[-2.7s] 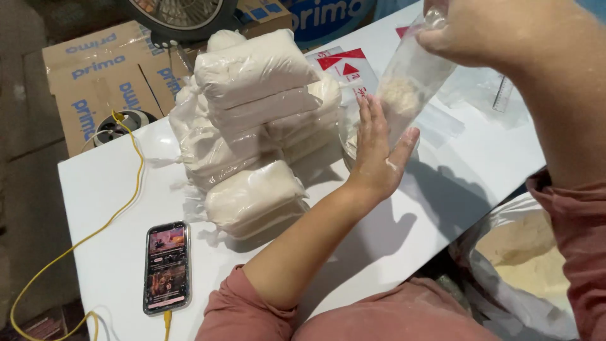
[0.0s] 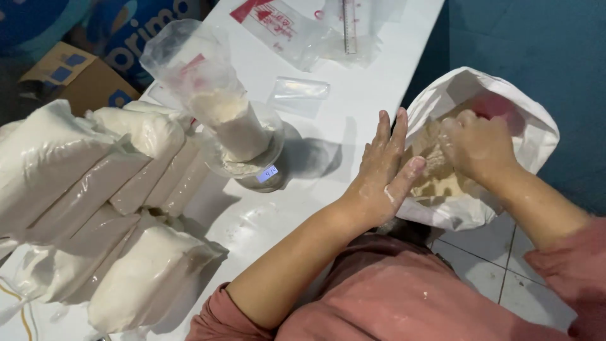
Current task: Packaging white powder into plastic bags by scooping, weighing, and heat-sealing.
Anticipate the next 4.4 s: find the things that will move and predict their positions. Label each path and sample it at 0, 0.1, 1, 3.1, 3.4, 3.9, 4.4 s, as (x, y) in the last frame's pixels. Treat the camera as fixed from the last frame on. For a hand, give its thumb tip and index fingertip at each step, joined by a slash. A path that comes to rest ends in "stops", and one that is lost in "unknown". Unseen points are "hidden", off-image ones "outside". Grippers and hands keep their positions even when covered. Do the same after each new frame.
clear plastic bag of white powder: (220, 106) (220, 106) (209, 117) (221, 106) stops
clear plastic scoop: (437, 147) (437, 144) (175, 55) hidden (445, 134) (463, 126) (435, 140)
left hand: (420, 160)/(402, 111) (416, 158)/(398, 108) (192, 200)/(165, 153) (432, 197)/(416, 125) (447, 191)/(437, 133) (427, 173)/(412, 115) (398, 176)/(378, 121)
right hand: (440, 132)/(457, 127) (451, 136)/(459, 128) (156, 62)/(163, 34) unknown

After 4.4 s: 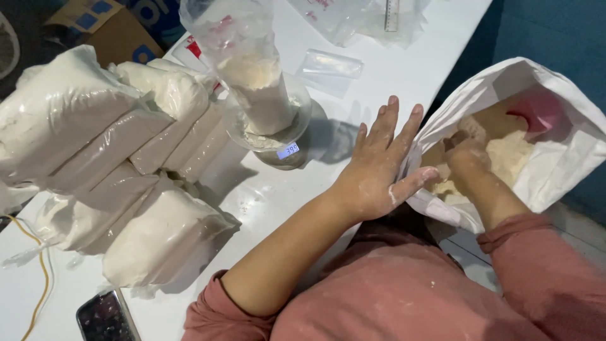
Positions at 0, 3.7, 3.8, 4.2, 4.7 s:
clear plastic scoop: (466, 137) (483, 37) (482, 51) (473, 134) hidden
left hand: (432, 173)/(418, 110) (275, 201)/(242, 93) (325, 205)/(300, 105) (481, 175)/(477, 105) (500, 200)/(529, 138)
right hand: (441, 140)/(482, 133) (494, 99)/(493, 86) unknown

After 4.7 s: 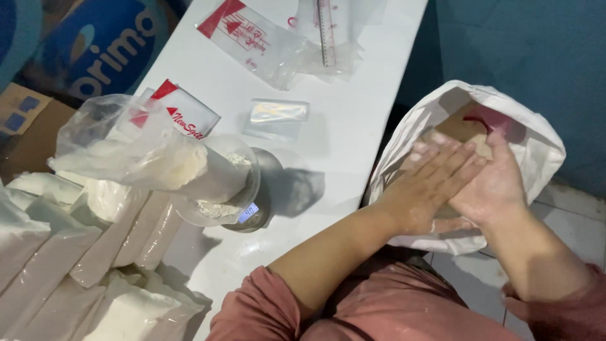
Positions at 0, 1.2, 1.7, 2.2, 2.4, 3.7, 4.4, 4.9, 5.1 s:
clear plastic bag of white powder: (170, 161) (170, 161) (116, 207) (129, 307) outside (185, 314) (177, 339) (194, 323) (187, 334)
left hand: (467, 229)/(479, 164) (144, 224)/(56, 179) outside outside outside outside outside outside outside
right hand: (491, 123)/(441, 133) (207, 169)/(135, 142) unknown

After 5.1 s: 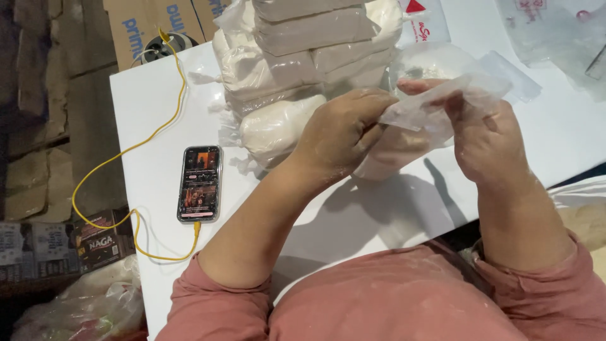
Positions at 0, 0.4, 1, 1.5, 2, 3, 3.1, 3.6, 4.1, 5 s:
clear plastic bag of white powder: (405, 140) (404, 141) (399, 155) (392, 158) (399, 162) (395, 156) (394, 161) (402, 163) stops
left hand: (375, 126)/(400, 108) (394, 109)/(392, 118) (418, 129)/(422, 80) (416, 162)/(422, 135) (431, 148)/(428, 152) (392, 140)/(408, 138) (390, 142)/(413, 142) (417, 147)/(413, 147) (423, 152)/(419, 152) (405, 154)/(426, 151)
right hand: (452, 92)/(413, 102) (425, 118)/(403, 110) (395, 144)/(397, 129) (395, 142)/(374, 131) (417, 146)/(391, 121) (447, 124)/(417, 103) (417, 153)/(401, 94) (422, 126)/(392, 148) (418, 115)/(394, 143) (426, 119)/(393, 147)

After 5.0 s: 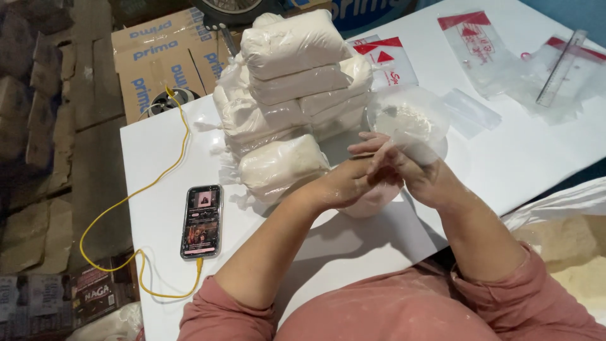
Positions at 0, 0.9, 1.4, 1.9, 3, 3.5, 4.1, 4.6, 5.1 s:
clear plastic bag of white powder: (377, 188) (387, 188) (381, 191) (383, 193) (379, 190) (381, 197) (375, 201) (376, 192) (373, 194)
left hand: (384, 182)/(401, 178) (390, 177)/(400, 170) (387, 172)/(396, 178) (391, 171)/(394, 182) (391, 163)/(395, 166) (399, 165)/(402, 162) (387, 174)/(394, 168) (385, 170)/(381, 159) (377, 171)/(373, 163)
right hand: (390, 151)/(369, 175) (395, 153)/(380, 162) (431, 119)/(408, 158) (412, 168)/(415, 150) (409, 163)/(416, 168) (412, 185)/(414, 198) (388, 168)/(402, 176) (391, 170)/(395, 157) (386, 187)/(394, 179)

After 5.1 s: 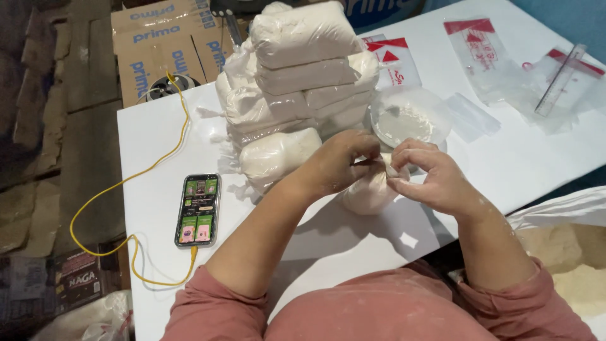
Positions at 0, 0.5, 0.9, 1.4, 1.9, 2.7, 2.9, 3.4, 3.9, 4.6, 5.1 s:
clear plastic bag of white powder: (371, 189) (369, 193) (372, 195) (385, 191) (381, 186) (382, 188) (379, 189) (375, 190) (381, 186) (393, 196) (393, 193)
left hand: (376, 167)/(373, 159) (391, 172)/(392, 164) (395, 174)/(396, 153) (401, 169)/(406, 181) (392, 156)/(398, 165) (390, 166)/(393, 165) (393, 163)/(394, 161) (388, 167)/(385, 155) (386, 161)/(378, 158) (409, 176)/(412, 189) (403, 168)/(407, 178)
right hand: (385, 183)/(393, 175) (381, 196)/(386, 187) (388, 185)/(395, 177) (412, 158)/(410, 166) (407, 164)/(407, 163) (402, 159)/(399, 151) (396, 160)/(398, 145) (393, 171)/(398, 166) (391, 168)/(394, 162) (419, 168)/(420, 177) (424, 173)/(424, 172)

